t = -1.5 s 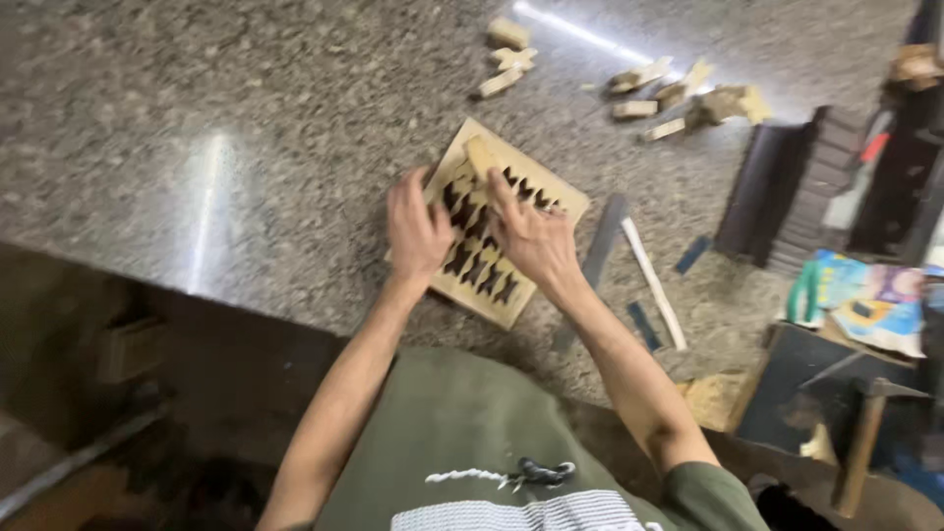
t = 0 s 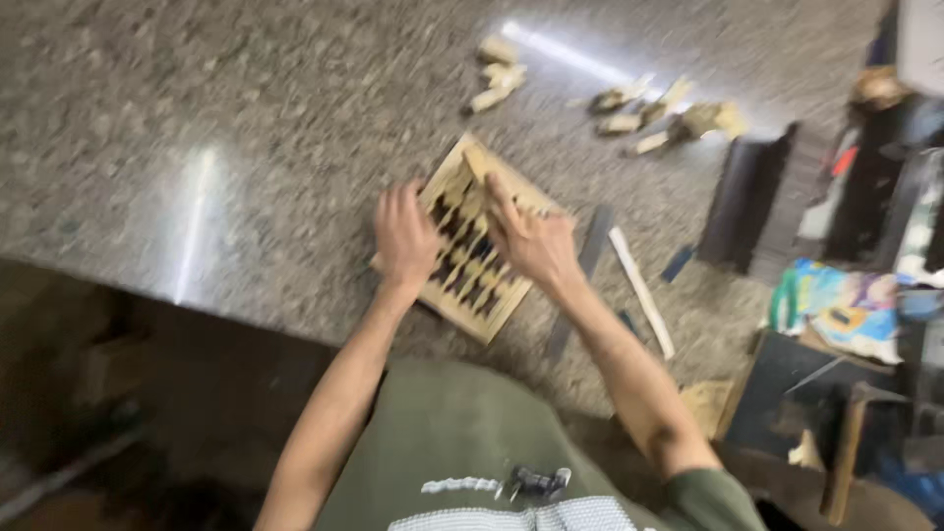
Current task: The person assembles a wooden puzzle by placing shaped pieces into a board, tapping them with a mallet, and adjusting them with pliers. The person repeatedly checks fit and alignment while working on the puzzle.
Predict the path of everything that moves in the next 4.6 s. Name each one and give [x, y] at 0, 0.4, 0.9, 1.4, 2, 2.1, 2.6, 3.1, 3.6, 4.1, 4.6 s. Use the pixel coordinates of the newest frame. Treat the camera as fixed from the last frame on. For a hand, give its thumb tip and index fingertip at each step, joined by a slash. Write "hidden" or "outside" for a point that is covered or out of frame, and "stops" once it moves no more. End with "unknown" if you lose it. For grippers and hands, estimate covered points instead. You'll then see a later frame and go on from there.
square wooden board with cutouts: [475, 237] [470, 242] [476, 230] [469, 237] [455, 222] [465, 218] [468, 207] [468, 207] [466, 209] [471, 204] [464, 208]
wooden block mallet: [487, 180] [505, 188] [537, 199] [594, 247] [621, 241] [618, 231] stops
small dark metal blade piece: hidden hidden hidden hidden [583, 317] [583, 317] [575, 283] [532, 266] [521, 243] [516, 234] [512, 230]
left hand: [424, 196]/[421, 180] [423, 197]/[424, 186] [424, 197]/[425, 182] [438, 186]/[443, 161] [489, 174]/[503, 172] [490, 165]/[505, 160] [494, 267]/[502, 249] [527, 268]/[531, 254] [507, 250]/[507, 238] [505, 243]/[510, 230] [500, 238]/[504, 224]
right hand: [506, 217]/[509, 174] [521, 210]/[529, 166] [523, 238]/[537, 204] [601, 265]/[619, 238] [628, 289]/[646, 276] [598, 317]/[617, 300] [566, 290]/[569, 279] [532, 271]/[523, 260] [526, 255]/[529, 243] [521, 246]/[520, 241] [520, 239]/[517, 235]

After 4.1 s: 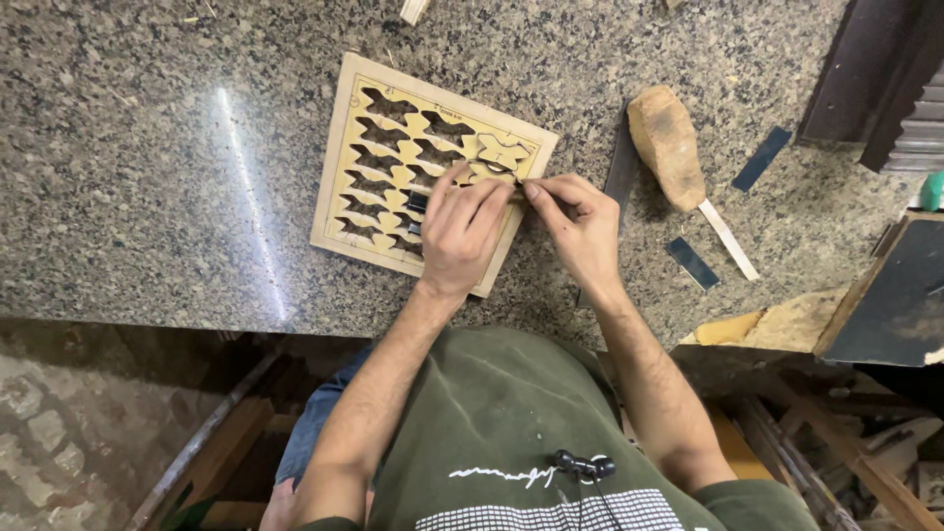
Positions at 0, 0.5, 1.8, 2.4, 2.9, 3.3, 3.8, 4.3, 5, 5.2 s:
square wooden board with cutouts: [434, 174] [426, 183] [430, 192] [424, 196] [427, 195] [428, 190] [426, 190] [428, 190] [420, 189] [418, 196]
wooden block mallet: [667, 146] [667, 146] [583, 203] [533, 186] [585, 193] [596, 189] [602, 189] [603, 186] [577, 179] [524, 162]
small dark metal blade piece: [518, 181] [510, 178] [517, 173] [501, 168] [490, 184] [448, 179] [513, 172] [507, 173] [504, 160] [490, 161]
left hand: [504, 201]/[504, 183] [495, 195]/[495, 176] [501, 190]/[506, 171] [492, 183]/[495, 170] [483, 199]/[479, 180] [444, 198]/[438, 182] [509, 182]/[506, 168] [501, 182]/[504, 174] [497, 164]/[494, 157] [483, 176]/[482, 169]
right hand: [532, 190]/[531, 181] [528, 182]/[526, 173] [568, 227]/[609, 179] [531, 219]/[555, 171] [578, 217]/[612, 174] [589, 208]/[622, 164] [599, 206]/[629, 166] [600, 204]/[628, 164] [560, 212]/[596, 173] [521, 209]/[548, 167]

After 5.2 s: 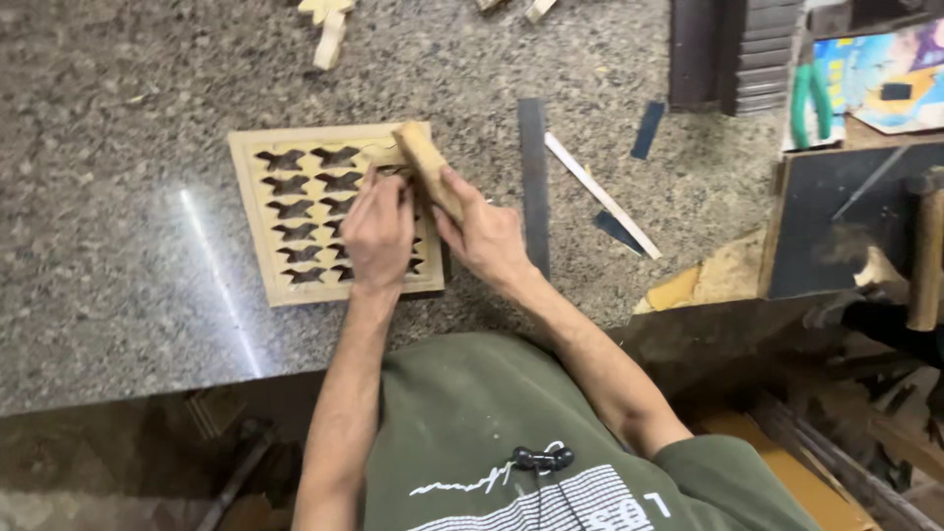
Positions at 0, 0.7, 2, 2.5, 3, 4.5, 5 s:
square wooden board with cutouts: [345, 215] [340, 213] [349, 207] [345, 197] [354, 217] [344, 186] [320, 212]
wooden block mallet: [428, 168] [528, 160] [428, 162] [432, 134] [456, 157] [378, 144] [357, 115]
left hand: [404, 191]/[400, 185] [364, 195]/[353, 180] [343, 229]/[319, 204] [341, 224]/[315, 199] [338, 229]/[313, 206] [331, 223]/[305, 205] [326, 222]/[295, 204]
right hand: [445, 216]/[455, 172] [533, 198]/[557, 162] [449, 211]/[455, 170] [455, 193]/[459, 151] [430, 192]/[427, 158] [395, 184]/[366, 137] [405, 159]/[383, 114]

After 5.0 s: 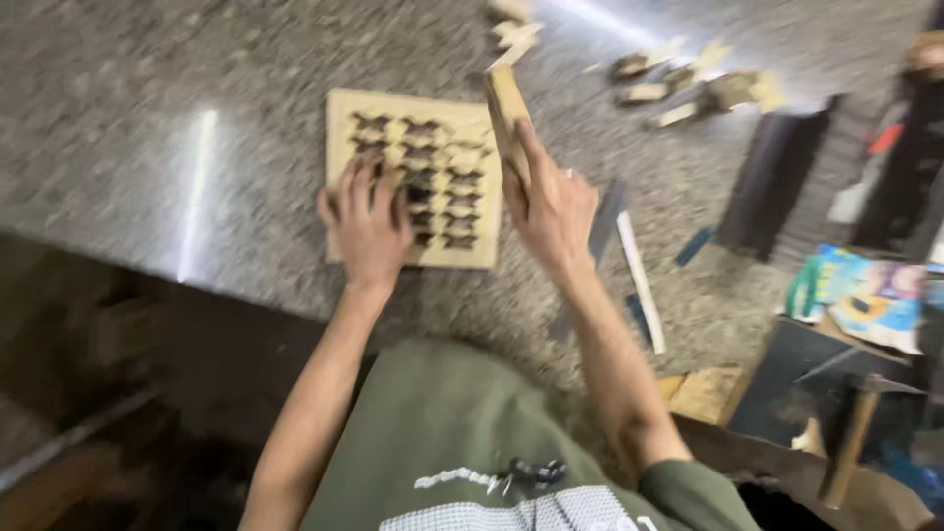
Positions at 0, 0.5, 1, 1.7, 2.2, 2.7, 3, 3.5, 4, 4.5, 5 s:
square wooden board with cutouts: [415, 180] [437, 160] [417, 177] [431, 202] [426, 181] [428, 198] [426, 176] [437, 174] [416, 166] stops
wooden block mallet: [510, 124] [519, 134] [524, 111] [537, 183] [560, 199] [507, 213] [572, 236] [559, 235] [527, 221] stops
small blue square metal blade: [417, 193] [417, 193] [417, 193] [417, 193] [417, 193] [417, 193] [417, 193] [446, 195] [455, 188] [478, 203] [482, 196]
left hand: [414, 192]/[400, 162] [411, 201]/[401, 173] [411, 198]/[398, 169] [406, 200]/[392, 168] [401, 197]/[386, 166] [401, 206]/[388, 163] [417, 210]/[410, 177] [436, 187]/[439, 176] [441, 186]/[449, 179] [430, 174]/[434, 165] [427, 145]/[429, 129]
right hand: [519, 176]/[535, 134] [504, 189]/[518, 158] [521, 168]/[542, 125] [515, 200]/[534, 151] [546, 224]/[574, 189] [493, 232]/[513, 193] [579, 250]/[597, 223] [555, 255]/[566, 244] [459, 202]/[477, 176] [480, 204]/[485, 194] [496, 197]/[491, 175]

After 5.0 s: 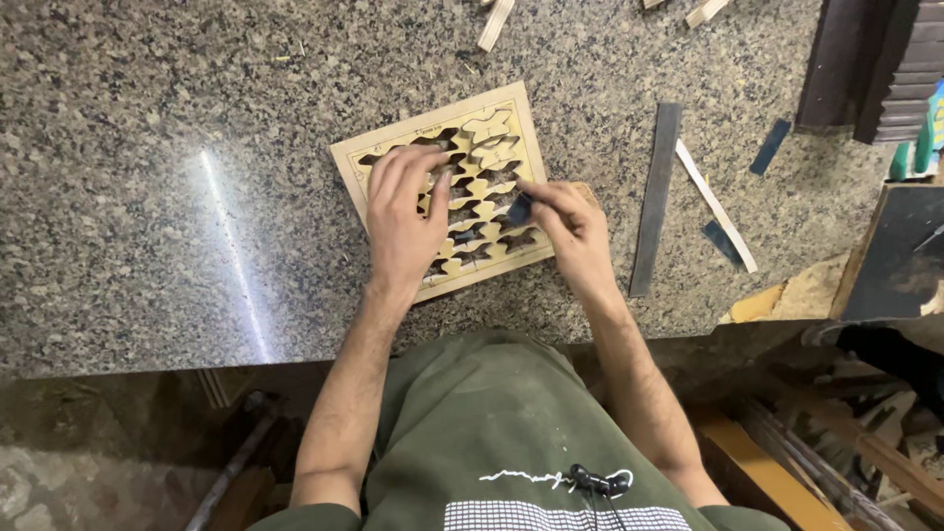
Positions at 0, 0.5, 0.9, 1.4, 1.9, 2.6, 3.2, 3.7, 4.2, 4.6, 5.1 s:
small blue square metal blade: [521, 208] [493, 207] [483, 204] [490, 205] [475, 199] [493, 196] [552, 175] stops
narrow metal blade piece: [472, 233] [472, 233] [472, 233] [472, 233] [472, 233] [472, 233] [472, 233] [461, 238] [477, 227] [486, 206] [479, 168]
left hand: [446, 179]/[442, 162] [479, 214]/[482, 186] [472, 208]/[476, 196] [473, 213]/[477, 204] [471, 209]/[473, 194] [479, 208]/[478, 184] [425, 212]/[426, 198] [419, 219]/[423, 203] [467, 240]/[467, 218] [469, 220]/[469, 199] [453, 196]/[455, 180]
right hand: [537, 208]/[523, 184] [502, 192]/[495, 183] [502, 218]/[498, 193] [490, 224]/[498, 190] [490, 209]/[495, 189] [508, 205]/[506, 195] [545, 204]/[551, 189] [463, 241]/[466, 233] [483, 232]/[481, 223] [490, 212]/[486, 193] [486, 177]/[486, 167]

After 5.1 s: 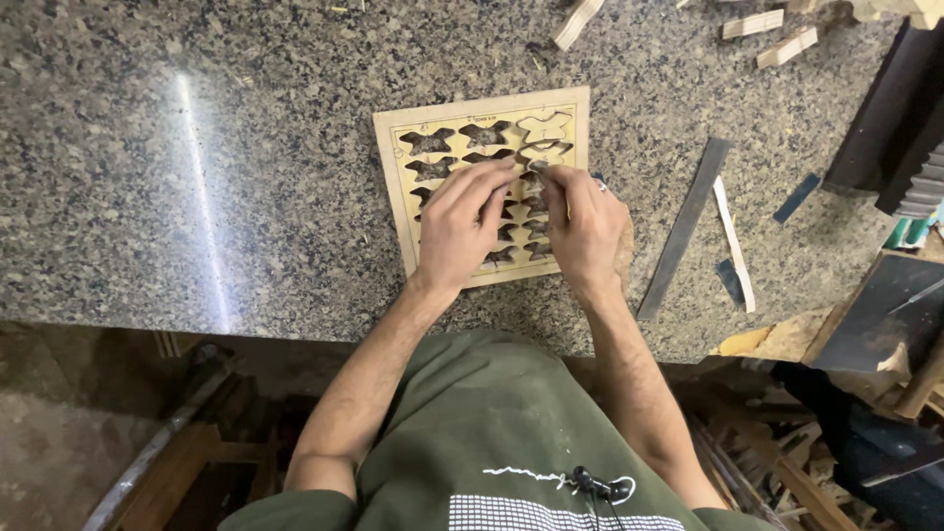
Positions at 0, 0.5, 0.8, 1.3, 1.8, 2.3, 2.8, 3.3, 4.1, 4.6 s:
square wooden board with cutouts: [485, 187] [483, 189] [482, 189] [481, 194] [478, 179] [475, 174] [475, 191] [478, 179] [465, 176] [477, 181]
wooden block mallet: [624, 243] [624, 243] [624, 243] [634, 257] [642, 268] [544, 184] [546, 205] [582, 161] [671, 197] [689, 215]
left hand: [504, 191]/[510, 174] [488, 186]/[496, 167] [487, 186]/[495, 170] [489, 186]/[495, 172] [470, 163]/[461, 126] [448, 149]/[451, 116] [449, 145]/[451, 115] [449, 158]/[453, 133] [448, 153]/[448, 131] [463, 161]/[468, 139]
right hand: [544, 177]/[547, 168] [549, 189]/[540, 169] [544, 184]/[538, 162] [555, 195]/[572, 158] [659, 258]/[633, 243] [555, 218]/[568, 164] [547, 221]/[571, 186] [540, 203]/[534, 158] [653, 235]/[701, 204] [599, 216]/[614, 193]

